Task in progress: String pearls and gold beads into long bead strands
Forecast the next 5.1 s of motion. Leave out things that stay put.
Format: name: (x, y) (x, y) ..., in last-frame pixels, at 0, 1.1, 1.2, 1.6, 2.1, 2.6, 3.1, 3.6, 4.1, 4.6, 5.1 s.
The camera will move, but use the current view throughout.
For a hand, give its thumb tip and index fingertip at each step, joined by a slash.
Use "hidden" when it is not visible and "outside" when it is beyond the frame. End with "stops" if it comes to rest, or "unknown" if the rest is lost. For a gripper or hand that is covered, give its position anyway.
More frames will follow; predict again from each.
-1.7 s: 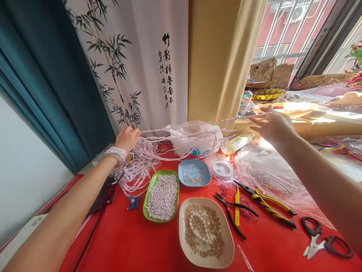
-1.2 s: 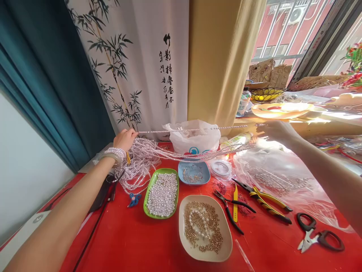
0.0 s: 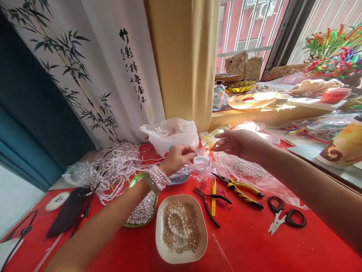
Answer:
long pearl strand: (203, 156) (189, 164) (191, 164) (188, 167) (186, 172) (184, 172) (182, 176) (189, 178) (183, 177) stops
left hand: (198, 155)/(197, 157) (182, 154)/(182, 157) (182, 154)/(181, 159) (182, 159)/(183, 162) (184, 168)/(185, 173) (182, 166)/(181, 171) (183, 167)/(182, 173) (187, 174)/(182, 175) (173, 170)/(177, 164) (178, 168)/(181, 165) (179, 177)/(185, 174)
right hand: (222, 134)/(218, 137) (196, 162)/(187, 162) (193, 167)/(188, 166) (190, 162)/(191, 171) (189, 164)/(190, 170) (188, 163)/(185, 165) (196, 178)/(187, 178) (195, 173)/(192, 173) (191, 178)/(190, 180) (190, 182)/(188, 153) (194, 173)/(188, 152)

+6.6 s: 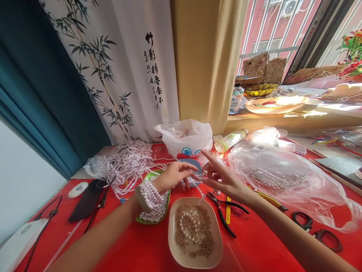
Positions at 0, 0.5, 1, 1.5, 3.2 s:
long pearl strand: (198, 179) (197, 178) (192, 179) (197, 179) (204, 174)
left hand: (194, 172)/(198, 170) (190, 166)/(194, 155) (189, 158)/(195, 163) (186, 151)/(195, 155) (109, 139)/(108, 136)
right hand: (206, 179)/(202, 152) (209, 178)/(202, 156) (207, 182)/(201, 186) (219, 179)/(217, 191) (299, 120)/(261, 140)

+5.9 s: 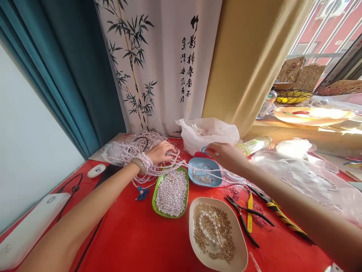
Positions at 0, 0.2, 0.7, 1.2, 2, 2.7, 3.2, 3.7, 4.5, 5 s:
long pearl strand: (226, 177) (237, 175) (228, 172) (227, 172) (221, 172) stops
left hand: (172, 157)/(175, 154) (172, 161)/(173, 151) (161, 160)/(171, 151) (162, 154)/(170, 148) (162, 151)/(167, 146) (164, 153)/(166, 158) (167, 165)/(170, 155) (169, 150)/(170, 154) stops
right hand: (209, 152)/(207, 155) (172, 157)/(173, 157) (174, 153)/(175, 158) (169, 153)/(172, 159) (178, 152)/(180, 157) (183, 166)/(184, 168) (186, 167)/(187, 169) (188, 173)/(184, 175) (188, 170)/(182, 172) (178, 166)/(177, 170)

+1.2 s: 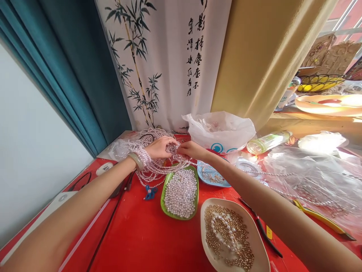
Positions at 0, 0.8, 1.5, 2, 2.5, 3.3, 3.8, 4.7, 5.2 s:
long pearl strand: (243, 172) (236, 172) (236, 169) stops
left hand: (170, 153)/(178, 146) (170, 149)/(175, 144) (172, 151)/(174, 156) (175, 164)/(178, 153) (176, 148)/(178, 151) (176, 150)/(179, 151) (176, 150)/(180, 150) (176, 151)/(179, 148) (173, 155)/(183, 152)
right hand: (177, 151)/(180, 157) (187, 150)/(188, 156) (192, 165)/(194, 167) (196, 165)/(196, 167) (198, 172)/(193, 174) (198, 169)/(191, 171) (187, 164)/(186, 168) (183, 160)/(183, 163) (191, 161)/(192, 161)

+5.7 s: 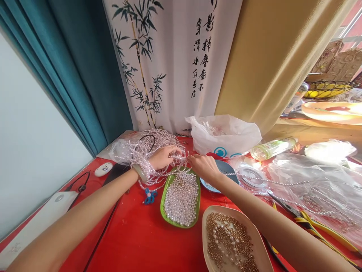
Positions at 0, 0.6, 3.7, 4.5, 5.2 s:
long pearl strand: (240, 175) (243, 178) (243, 187) (258, 196) (275, 196)
left hand: (170, 158)/(182, 155) (185, 168)/(180, 166) (185, 169)/(185, 168) (181, 163)/(179, 162) (186, 164)/(185, 164)

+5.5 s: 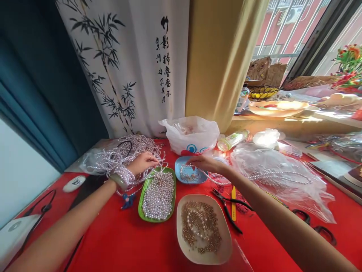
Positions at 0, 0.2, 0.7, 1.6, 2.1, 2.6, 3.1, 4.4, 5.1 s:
long pearl strand: (221, 181) (217, 181) (212, 181) (224, 183) (217, 181) (207, 174) (204, 185) (204, 175) (205, 176)
left hand: (158, 164)/(159, 164) (159, 163)/(160, 163) (169, 163)/(170, 170) (170, 166)/(173, 164) (161, 174)/(164, 171) (149, 163)/(150, 164) (147, 155)/(148, 155) (151, 161)/(153, 159) (154, 159)/(154, 160)
right hand: (191, 164)/(186, 167) (188, 162)/(186, 169) (184, 164)/(187, 171) (291, 184)/(283, 183) (176, 169)/(178, 173) (175, 153)/(179, 157) (164, 167)/(168, 170) (163, 164)/(164, 168) (164, 169)/(161, 171)

